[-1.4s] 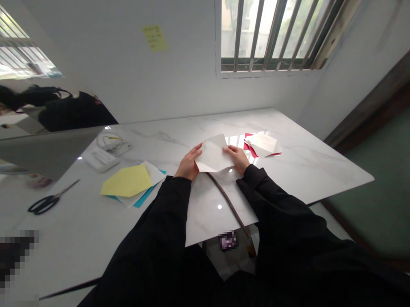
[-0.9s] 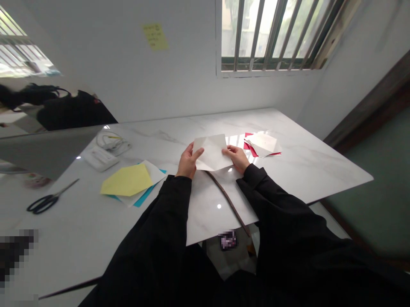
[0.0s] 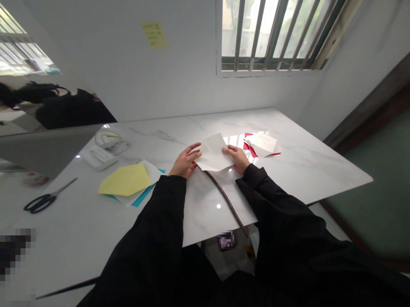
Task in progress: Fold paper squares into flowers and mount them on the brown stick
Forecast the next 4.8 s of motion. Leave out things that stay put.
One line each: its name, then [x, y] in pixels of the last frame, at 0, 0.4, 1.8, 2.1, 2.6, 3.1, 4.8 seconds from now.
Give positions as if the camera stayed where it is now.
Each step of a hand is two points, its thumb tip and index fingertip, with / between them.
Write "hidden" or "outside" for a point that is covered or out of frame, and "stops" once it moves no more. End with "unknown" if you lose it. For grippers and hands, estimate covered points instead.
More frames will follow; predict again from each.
creased white paper square: [213, 153] [211, 149] [211, 156] [207, 153] [207, 156] [213, 159] [205, 155]
left hand: [203, 154]/[201, 144] [199, 151]/[196, 140] [202, 150]/[200, 147] [199, 146]/[196, 145] [202, 149]/[200, 146] [212, 155]/[213, 149] [207, 153]/[205, 149]
right hand: [221, 150]/[222, 150] [227, 139]/[221, 144] unknown

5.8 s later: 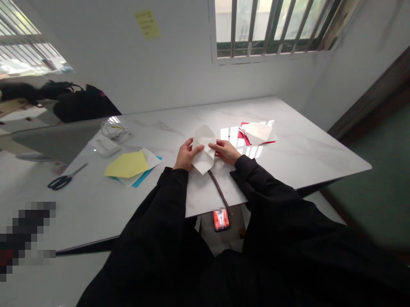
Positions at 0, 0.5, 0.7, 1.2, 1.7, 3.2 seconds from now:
left hand: [205, 146]/[201, 139] [206, 149]/[202, 139] [207, 149]/[203, 139] [207, 151]/[201, 136] [202, 145]/[202, 137] [198, 145]/[190, 139]

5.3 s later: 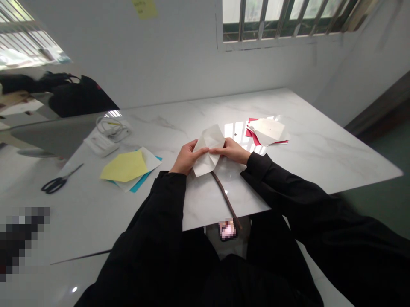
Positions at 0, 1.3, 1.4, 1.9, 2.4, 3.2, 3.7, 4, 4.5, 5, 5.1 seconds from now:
creased white paper square: [209, 150] [209, 148] [209, 148] [209, 149] [206, 149] [205, 149] [208, 149] [208, 149] [209, 149] [214, 140] [214, 141]
left hand: [211, 149]/[208, 145] [208, 147]/[208, 142] [209, 149]/[209, 143] [209, 149]/[208, 145] [208, 148]/[206, 144] [207, 148]/[203, 147] [210, 147]/[205, 148] [210, 147]/[206, 146] [211, 146]/[208, 146] [207, 153]/[206, 134] [211, 155]/[211, 140]
right hand: [208, 151]/[211, 151] [208, 148]/[215, 152] [207, 148]/[215, 152] [208, 148]/[215, 152] [209, 144]/[211, 148] [207, 153]/[211, 154] [206, 150]/[207, 148] [206, 150]/[207, 147] [208, 150]/[208, 146] [217, 141]/[217, 138] [217, 141]/[217, 139]

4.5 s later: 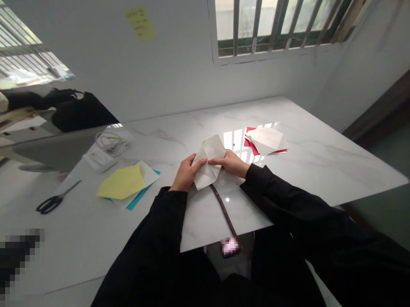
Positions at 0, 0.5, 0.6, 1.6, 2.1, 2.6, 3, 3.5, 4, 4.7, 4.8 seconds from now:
creased white paper square: [208, 161] [213, 152] [213, 153] [215, 155] stops
left hand: [210, 159]/[207, 158] [206, 166]/[205, 146] [211, 168]/[210, 153] [215, 164]/[211, 168] [216, 167]/[211, 173] [216, 168]/[217, 170] [217, 169]/[213, 174] [206, 163]/[214, 158] [215, 170]/[215, 169] [213, 160]/[209, 164] [213, 161]/[210, 164]
right hand: [207, 163]/[207, 158] [216, 152]/[216, 149] [216, 153]/[216, 150] [213, 161]/[211, 156] [213, 161]/[212, 155] [214, 159]/[213, 154] [214, 159]/[212, 154] [216, 155]/[216, 152] [216, 157]/[214, 152] [214, 161]/[212, 154] [214, 162]/[211, 155]

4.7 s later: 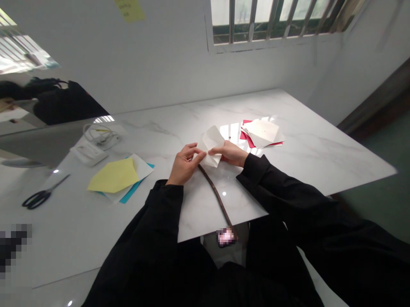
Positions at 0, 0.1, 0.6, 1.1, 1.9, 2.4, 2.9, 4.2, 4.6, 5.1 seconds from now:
creased white paper square: [211, 147] [211, 147] [210, 147] [210, 147] [207, 147] [206, 147] [208, 139] [209, 138] [208, 140] [207, 142]
left hand: [207, 153]/[204, 157] [208, 154]/[205, 157] [209, 152]/[205, 155] [209, 152]/[204, 153] [200, 146]/[198, 146] [202, 148]/[200, 153] [208, 153]/[202, 150] [213, 157]/[209, 149] [194, 142]/[193, 149] [202, 147]/[199, 147]
right hand: [208, 154]/[206, 147] [208, 155]/[206, 148] [207, 155]/[206, 150] [207, 155]/[205, 149] [206, 157]/[205, 151] [205, 157]/[206, 152] [206, 147]/[206, 145] [206, 145]/[207, 142] [205, 148]/[205, 144] [204, 149]/[205, 146]

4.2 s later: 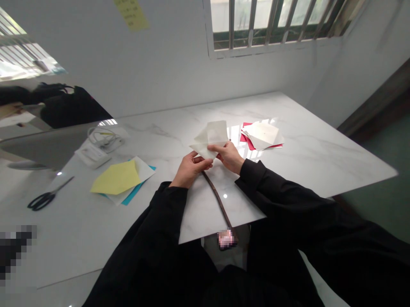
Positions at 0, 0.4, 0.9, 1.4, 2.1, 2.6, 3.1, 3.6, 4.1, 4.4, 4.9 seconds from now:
creased white paper square: [210, 141] [209, 143] [208, 144] [209, 144] [206, 152] [205, 152] [205, 150] [203, 151] [203, 155] stops
left hand: [214, 159]/[210, 152] [195, 144]/[194, 151] [203, 150]/[200, 150] [202, 147]/[199, 159] [198, 146]/[195, 158] [197, 145]/[196, 155] [208, 155]/[205, 153] stops
right hand: [207, 147]/[208, 145] [206, 150]/[206, 147] [205, 151]/[206, 148] [206, 151]/[207, 147] [204, 161]/[203, 154] [204, 162]/[203, 155] [205, 159]/[204, 153] [207, 148]/[206, 145] [207, 147]/[202, 144] [208, 149]/[201, 148] [209, 151]/[200, 149]

